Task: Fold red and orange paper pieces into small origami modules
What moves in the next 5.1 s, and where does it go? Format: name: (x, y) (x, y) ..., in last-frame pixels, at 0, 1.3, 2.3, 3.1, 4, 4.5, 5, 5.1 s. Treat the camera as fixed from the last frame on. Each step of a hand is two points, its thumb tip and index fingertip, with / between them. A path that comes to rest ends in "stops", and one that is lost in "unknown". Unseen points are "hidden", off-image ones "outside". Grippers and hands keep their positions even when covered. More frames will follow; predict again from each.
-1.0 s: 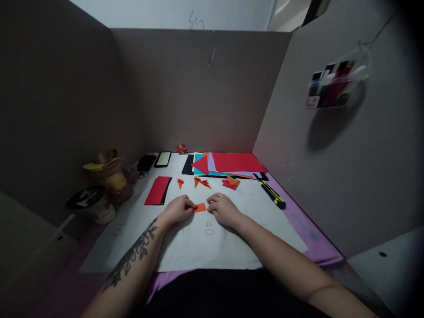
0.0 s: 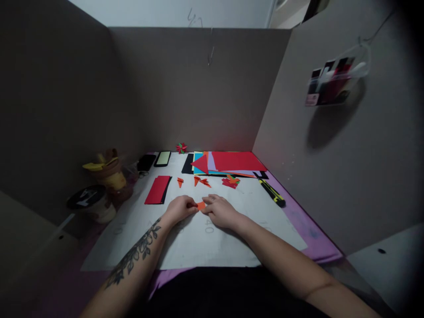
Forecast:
right hand: (210, 213)/(202, 214) (209, 211)/(204, 212) (209, 202)/(204, 204) (205, 201)/(205, 204) (204, 202)/(205, 203) (204, 201)/(204, 203) (203, 204)/(204, 198) (204, 203)/(206, 197)

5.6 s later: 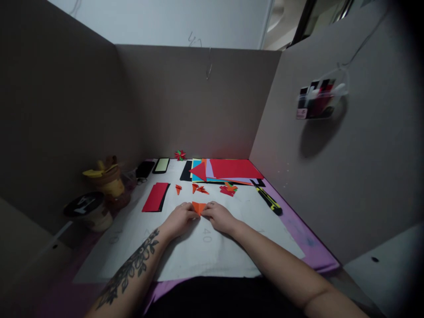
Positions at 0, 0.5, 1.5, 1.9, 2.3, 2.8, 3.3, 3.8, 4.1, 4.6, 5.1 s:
left hand: (193, 217)/(200, 218) (195, 215)/(196, 216) (196, 211)/(193, 213) (195, 211)/(193, 213) (195, 211)/(193, 213) (195, 218)/(195, 218) (196, 211)/(194, 214) stops

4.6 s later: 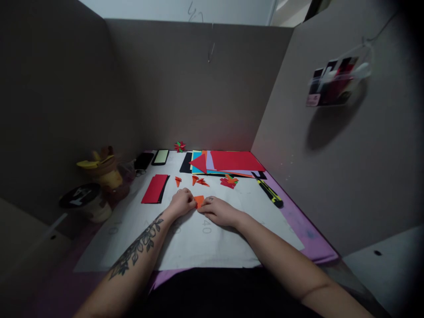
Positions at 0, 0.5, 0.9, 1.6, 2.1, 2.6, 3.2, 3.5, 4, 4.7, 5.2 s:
small orange folding paper: (199, 201) (198, 202) (198, 202) (197, 202) (198, 202) (198, 202) (196, 189) (198, 191) (194, 200) (194, 199) (195, 196)
left hand: (195, 202)/(193, 205) (194, 201)/(192, 203) (196, 205)/(192, 198) (189, 198)/(190, 197) (191, 203)/(192, 194) (194, 204)/(195, 203) (193, 194)/(193, 197) (198, 198)/(197, 193) (200, 202)/(192, 182) stops
right hand: (205, 214)/(198, 215) (205, 215)/(198, 216) (205, 216)/(199, 216) (204, 214)/(198, 214) (204, 214)/(198, 214) (203, 214)/(198, 215) (202, 199)/(204, 202) (205, 197)/(207, 201) (203, 200)/(205, 203) (204, 201)/(201, 201) (205, 198)/(202, 196)

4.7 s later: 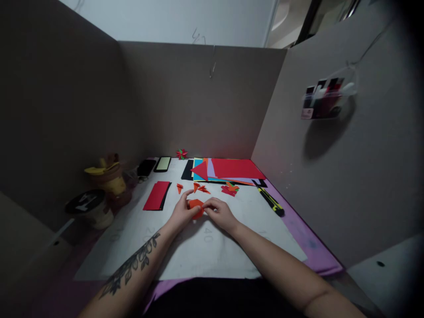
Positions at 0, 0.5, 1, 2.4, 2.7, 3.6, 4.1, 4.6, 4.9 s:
small orange folding paper: (196, 207) (197, 204) (201, 203) (201, 209) (201, 208) (203, 205) (208, 201) (208, 206) (207, 201)
left hand: (201, 207)/(194, 191) (202, 206)/(195, 191) (201, 205)/(201, 202) (202, 207)/(200, 211) (201, 207)/(199, 211) (201, 204)/(202, 207) (203, 207)/(204, 209) (203, 210)/(203, 215) (201, 208)/(201, 213)
right hand: (206, 208)/(203, 209) (206, 206)/(204, 204) (210, 201)/(207, 202) (207, 205)/(208, 208) (208, 203)/(210, 204) (204, 210)/(205, 206) (205, 204)/(206, 204) (207, 202)/(208, 203) (211, 198)/(212, 197)

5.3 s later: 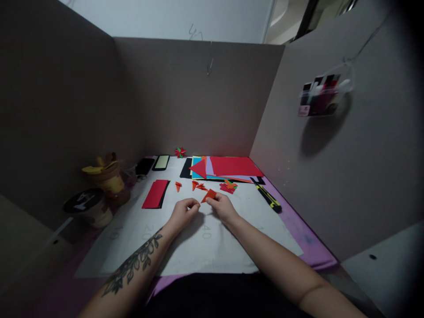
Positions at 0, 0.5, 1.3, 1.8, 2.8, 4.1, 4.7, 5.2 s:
small orange folding paper: (209, 196) (206, 197) (202, 194) (202, 199) (203, 196) (205, 199) (201, 197) (199, 198)
left hand: (199, 205)/(200, 209) (197, 204)/(198, 209) (195, 202)/(194, 199) (198, 204)/(200, 199) (198, 202)/(195, 200) (201, 207)/(200, 204) (199, 204)/(197, 200) (198, 206)/(195, 198)

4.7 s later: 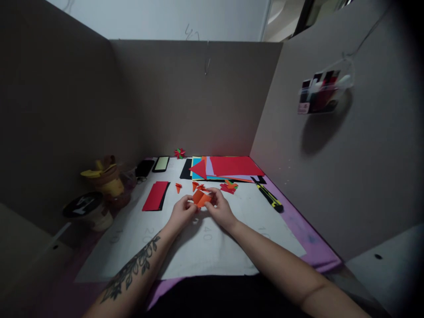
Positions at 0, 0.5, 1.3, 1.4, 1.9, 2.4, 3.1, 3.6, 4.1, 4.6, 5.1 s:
small orange folding paper: (201, 199) (199, 200) (200, 207) stops
left hand: (199, 205)/(197, 201) (199, 208)/(195, 199) (196, 219)/(205, 213) (196, 220)/(205, 213) (197, 223)/(204, 220) (198, 224)/(204, 223) (198, 224)/(204, 221) (198, 224)/(203, 225) (199, 225)/(206, 222) (201, 230)/(205, 227) (203, 232)/(205, 230)
right hand: (206, 204)/(206, 191) (203, 207)/(200, 205) (205, 208)/(204, 211) (204, 209)/(202, 212) (205, 209)/(202, 210) (202, 207)/(203, 207) (202, 206)/(203, 206) (201, 205)/(202, 206) (201, 206)/(203, 205) (205, 198)/(203, 196) (206, 210)/(201, 213)

